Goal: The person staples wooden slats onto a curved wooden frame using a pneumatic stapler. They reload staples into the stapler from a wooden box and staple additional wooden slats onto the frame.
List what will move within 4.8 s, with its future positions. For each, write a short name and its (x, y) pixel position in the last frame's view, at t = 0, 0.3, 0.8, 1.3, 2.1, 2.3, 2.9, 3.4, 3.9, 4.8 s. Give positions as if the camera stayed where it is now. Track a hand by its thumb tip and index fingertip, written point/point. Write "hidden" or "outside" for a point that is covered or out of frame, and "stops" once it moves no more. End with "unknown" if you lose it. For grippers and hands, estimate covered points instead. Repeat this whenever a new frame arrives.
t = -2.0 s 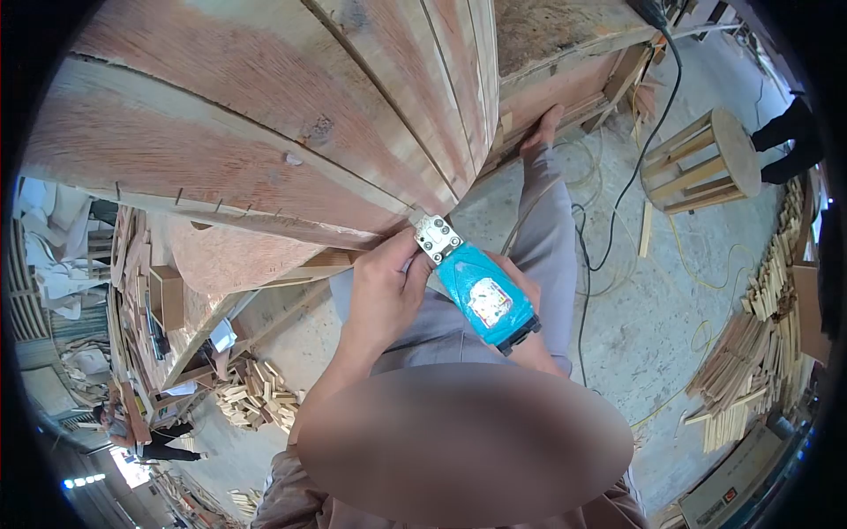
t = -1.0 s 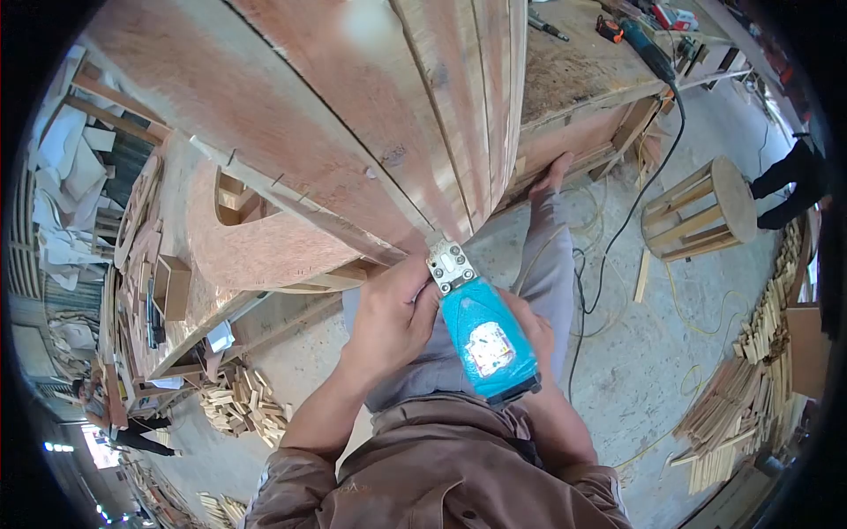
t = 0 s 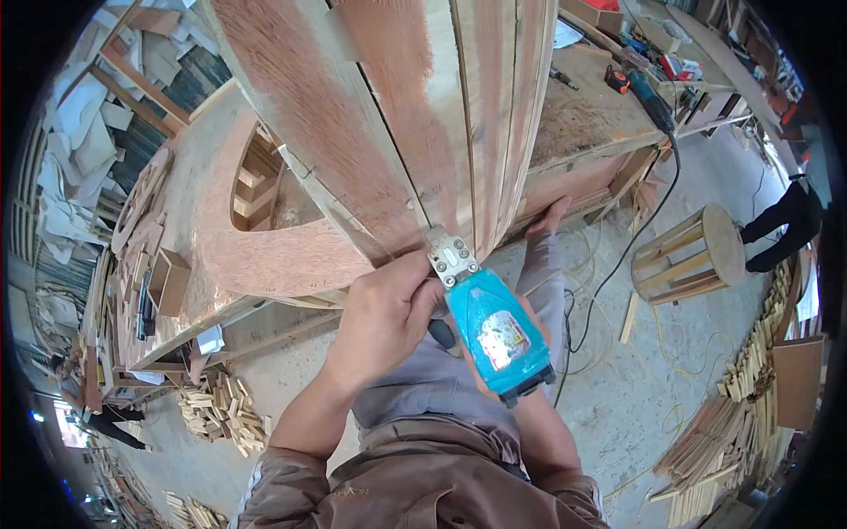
teal pneumatic stapler: (492, 324) (493, 315) (495, 309) (498, 302) (512, 282) (527, 268) (539, 217) (571, 167) (614, 95) hidden
left hand: (440, 285)/(436, 274) (435, 271)/(425, 266) (428, 262)/(420, 251) (423, 255)/(411, 244) (417, 231)/(394, 228) (414, 212)/(387, 208) (377, 164)/(342, 165) (334, 108)/(331, 105) (318, 39)/(270, 61) unknown
right hand: (484, 317)/(477, 292) (447, 337)/(482, 278) (440, 340)/(480, 264) (435, 338)/(472, 262) (430, 336)/(480, 237) (433, 323)/(485, 222) (434, 323)/(476, 218) (462, 261)/(458, 182) (450, 230)/(440, 108) unknown

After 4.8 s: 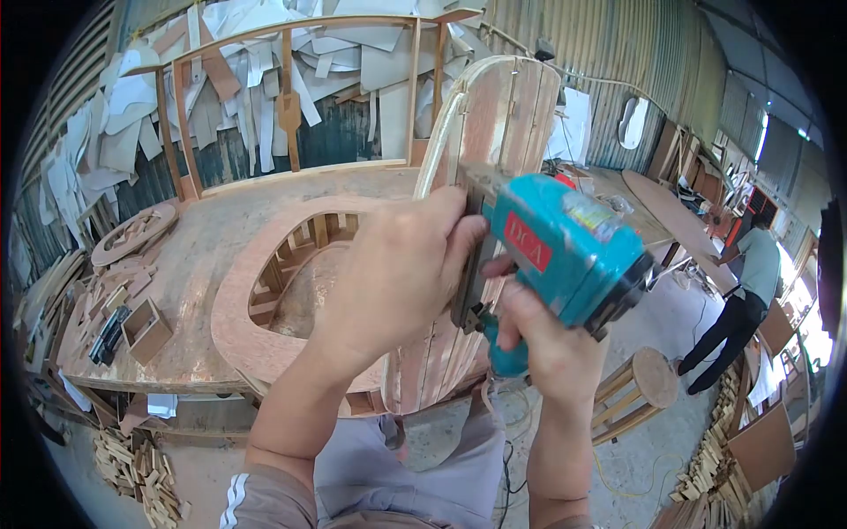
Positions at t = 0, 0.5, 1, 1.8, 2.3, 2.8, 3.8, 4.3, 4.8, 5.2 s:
teal pneumatic stapler: (549, 254) (559, 247) (542, 429) (413, 451) (413, 450) (414, 446) (416, 447) (418, 446) (419, 444) (417, 434)
left hand: (477, 221)/(453, 226) (479, 221)/(460, 213) (344, 293)/(327, 276) (394, 434)/(392, 427) (394, 430)/(389, 426) (392, 426)/(391, 420) (386, 422)/(389, 417) (395, 421)/(391, 414) (393, 420)/(394, 410) (392, 412)/(394, 399)
right hand: (503, 287)/(509, 256) (506, 283)/(510, 253) (522, 426)/(516, 405) (409, 461)/(415, 442) (407, 458)/(414, 439) (402, 455)/(413, 435) (408, 451)/(417, 429) (403, 453)/(416, 429) (407, 447)/(418, 425) (406, 439)/(415, 416)

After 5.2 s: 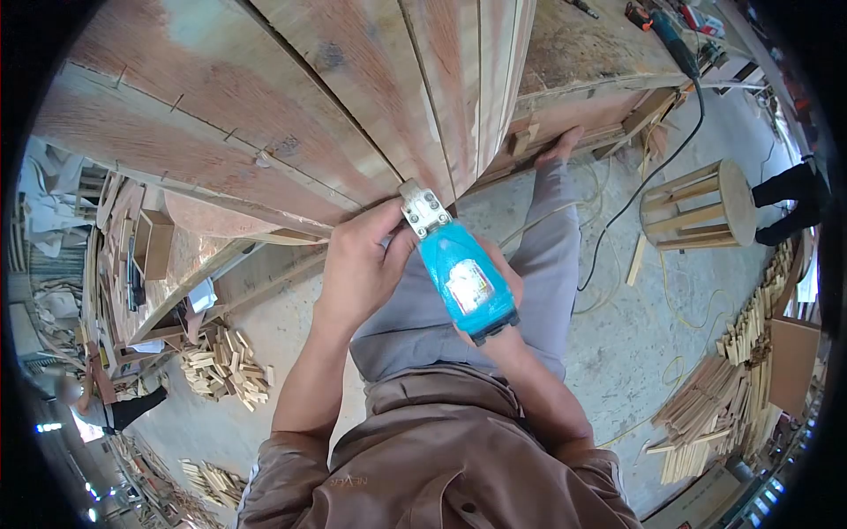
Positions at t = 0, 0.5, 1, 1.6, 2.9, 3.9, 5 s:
teal pneumatic stapler: (462, 270) (461, 268) (461, 267) (459, 261) (470, 232) (467, 202) outside
left hand: (416, 234)/(414, 212) (411, 226)/(408, 200) (400, 220)/(398, 188) (387, 207)/(379, 183) (337, 178)/(316, 160) (280, 142)/(250, 143) (126, 36)/(84, 77)
right hand: (445, 280)/(457, 235) (435, 286)/(454, 234) (428, 288)/(453, 235) (413, 298)/(451, 226) (395, 294)/(450, 192) (372, 293)/(447, 145) (329, 294)/(292, 230)

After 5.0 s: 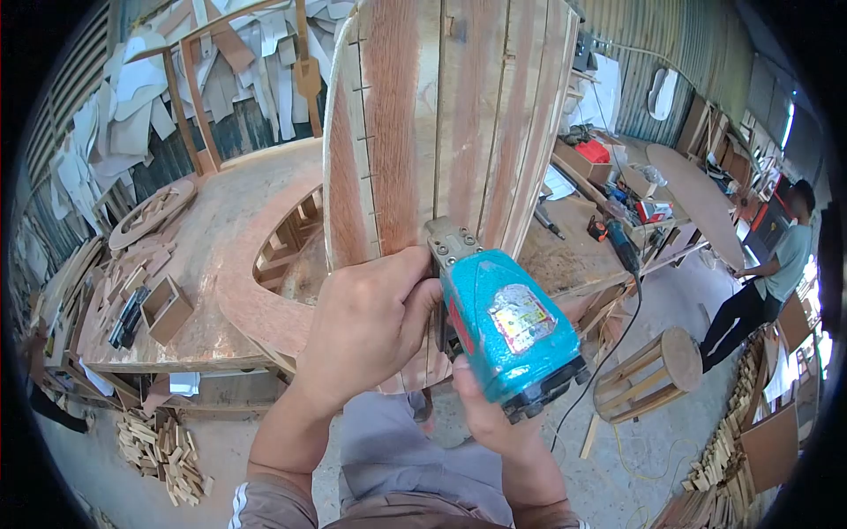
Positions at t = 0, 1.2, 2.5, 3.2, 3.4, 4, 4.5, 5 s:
teal pneumatic stapler: (504, 319) (506, 387) (445, 352) (472, 389) (537, 355) (519, 315) (541, 294) (560, 279)
left hand: (435, 286)/(416, 281) (337, 317)/(286, 275) (306, 291)/(344, 262) (338, 288)/(315, 261) (450, 353)/(450, 311) (442, 286)/(430, 259) (450, 269)/(433, 238) (456, 259)/(449, 225)
right hand: (453, 371)/(460, 351) (475, 411)/(478, 374) (454, 371)/(455, 347) (468, 406)/(471, 392) (498, 389)/(503, 365) (447, 366)/(473, 325) (448, 376)/(489, 311) (497, 335)/(504, 289)

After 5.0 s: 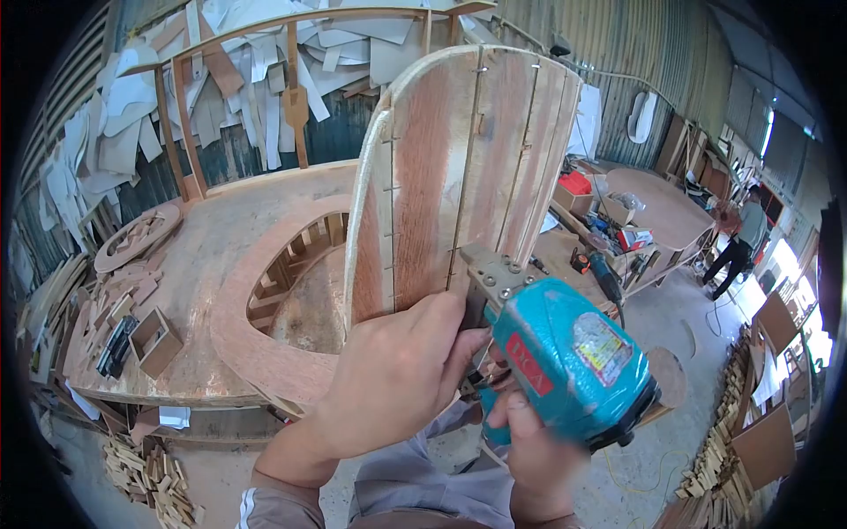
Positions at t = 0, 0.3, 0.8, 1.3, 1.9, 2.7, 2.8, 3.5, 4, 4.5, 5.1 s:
teal pneumatic stapler: (559, 354) (559, 335) (551, 376) (489, 419) (451, 462) (440, 447) (440, 447) (438, 449) (439, 447) (438, 450) (428, 444)
left hand: (470, 339)/(465, 311) (476, 320)/(451, 307) (455, 366)/(451, 328) (397, 346)/(368, 290) (371, 383)/(373, 349) (366, 384)/(375, 355) (370, 389)/(378, 357) (367, 413)/(373, 372) (366, 415)/(372, 377) (385, 415)/(378, 376) (383, 418)/(369, 380)
right hand: (505, 401)/(510, 361) (511, 383)/(523, 330) (519, 412)/(514, 389) (476, 426)/(478, 423) (444, 445)/(441, 446) (433, 441)/(430, 443) (433, 441)/(430, 444) (436, 444)/(435, 445) (435, 441)/(431, 442) (438, 448)/(434, 446) (423, 444)/(424, 442)

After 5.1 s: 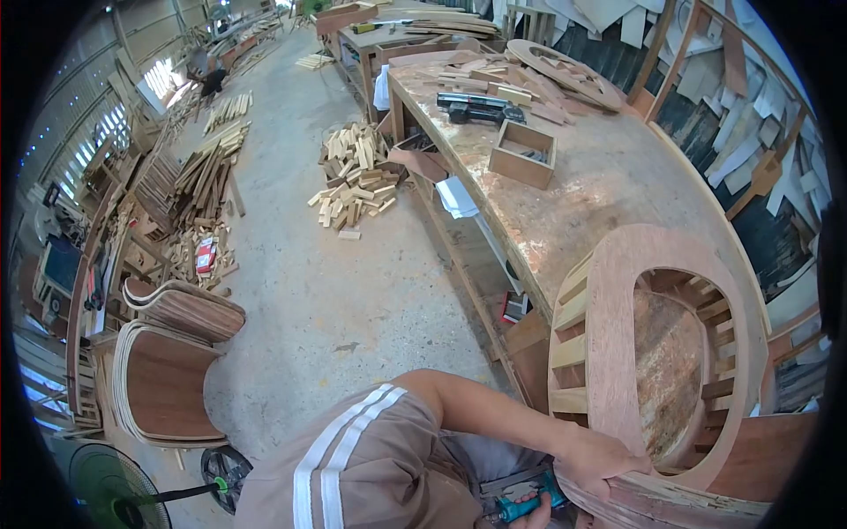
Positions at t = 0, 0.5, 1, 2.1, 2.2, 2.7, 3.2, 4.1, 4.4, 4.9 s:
teal pneumatic stapler: (536, 495) (534, 504) (533, 518) hidden hidden hidden hidden hidden hidden hidden
right hand: (538, 492)/(536, 489) (536, 499)/(535, 496) (529, 513)/(530, 510) unknown

